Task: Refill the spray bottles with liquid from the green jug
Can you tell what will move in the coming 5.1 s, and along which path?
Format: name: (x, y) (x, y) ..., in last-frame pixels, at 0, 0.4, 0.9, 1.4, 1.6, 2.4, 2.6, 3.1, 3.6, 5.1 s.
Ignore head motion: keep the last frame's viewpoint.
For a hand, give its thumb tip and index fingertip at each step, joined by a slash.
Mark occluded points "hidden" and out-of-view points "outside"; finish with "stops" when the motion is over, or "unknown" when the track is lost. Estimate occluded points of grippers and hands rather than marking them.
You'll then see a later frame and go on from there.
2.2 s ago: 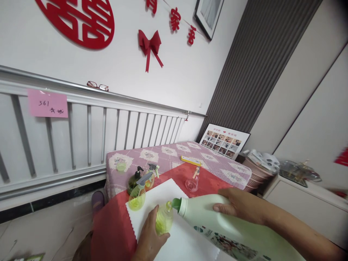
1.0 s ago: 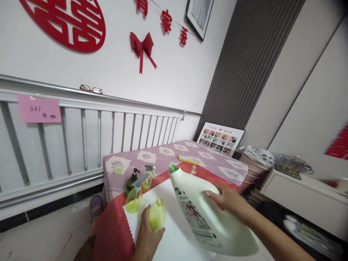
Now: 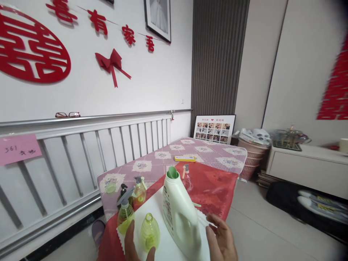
pale green detergent jug: (181, 214) (181, 214) (181, 214) (178, 213) (177, 212) (192, 230) (197, 234) (193, 242) (189, 241) (183, 238)
ribbed yellow-green spray bottle: (150, 233) (150, 233) (150, 233) (151, 230) (152, 231) (156, 235) stops
left hand: (146, 239)/(133, 223) (142, 204)/(147, 229) (133, 211)/(140, 215) (152, 242)/(141, 221) (154, 244)/(141, 223) (154, 250)/(144, 225) (155, 251)/(144, 224) (154, 252)/(145, 224) stops
right hand: (206, 223)/(207, 217) (184, 200)/(182, 223) (191, 206)/(190, 220) (188, 224)/(194, 218) (186, 222)/(190, 217) (199, 206)/(202, 206) (199, 207)/(202, 209) (194, 214)/(202, 214) (189, 211)/(202, 213) (182, 205)/(199, 206)

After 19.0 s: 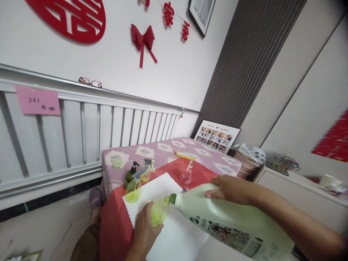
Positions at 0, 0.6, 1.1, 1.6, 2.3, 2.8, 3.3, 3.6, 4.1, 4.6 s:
pale green detergent jug: (228, 220) (228, 219) (228, 219) (213, 209) (172, 187) stops
ribbed yellow-green spray bottle: (159, 212) (159, 212) (159, 213) (157, 213) (152, 216) (154, 218) (157, 220) (159, 221) (161, 231) (163, 241)
grey trigger spray head with tube: hidden hidden hidden hidden (193, 191) (190, 193) (199, 189) (210, 194) (221, 198) (189, 190)
left hand: (156, 224)/(151, 202) (156, 225)/(151, 203) (156, 224)/(151, 203) (156, 224)/(149, 201) (151, 224)/(142, 200) unknown
right hand: (206, 193)/(214, 195) (207, 193)/(214, 195) (207, 194)/(214, 195) (207, 189)/(208, 192) (178, 190)/(178, 189) (193, 195)/(193, 197) (197, 193)/(197, 196) (212, 199)/(206, 201) (217, 204)/(210, 202) (181, 200)/(179, 192)

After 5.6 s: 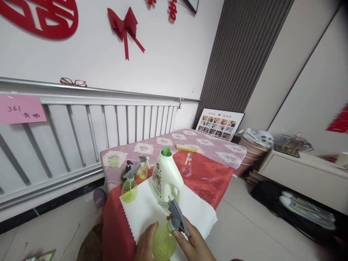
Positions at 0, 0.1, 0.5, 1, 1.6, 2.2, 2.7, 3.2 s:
ribbed yellow-green spray bottle: (164, 241) (164, 242) (164, 243) (160, 244) (164, 251) (164, 246) (164, 245) (166, 242)
grey trigger spray head with tube: (177, 216) (176, 217) (176, 221) (172, 220) (166, 220) (168, 223) (164, 226) (160, 225)
left hand: (161, 258)/(154, 225) (162, 258)/(155, 225) outside/(155, 226) (161, 260)/(154, 224) (165, 232)/(160, 220) (165, 231)/(167, 220) (168, 229)/(168, 216) (165, 232)/(164, 213)
right hand: (173, 228)/(167, 215) (174, 229)/(167, 217) (172, 233)/(167, 220) (166, 230)/(167, 227) (163, 233)/(167, 226) (159, 233)/(161, 220) (162, 232)/(165, 226) (160, 238)/(166, 227)

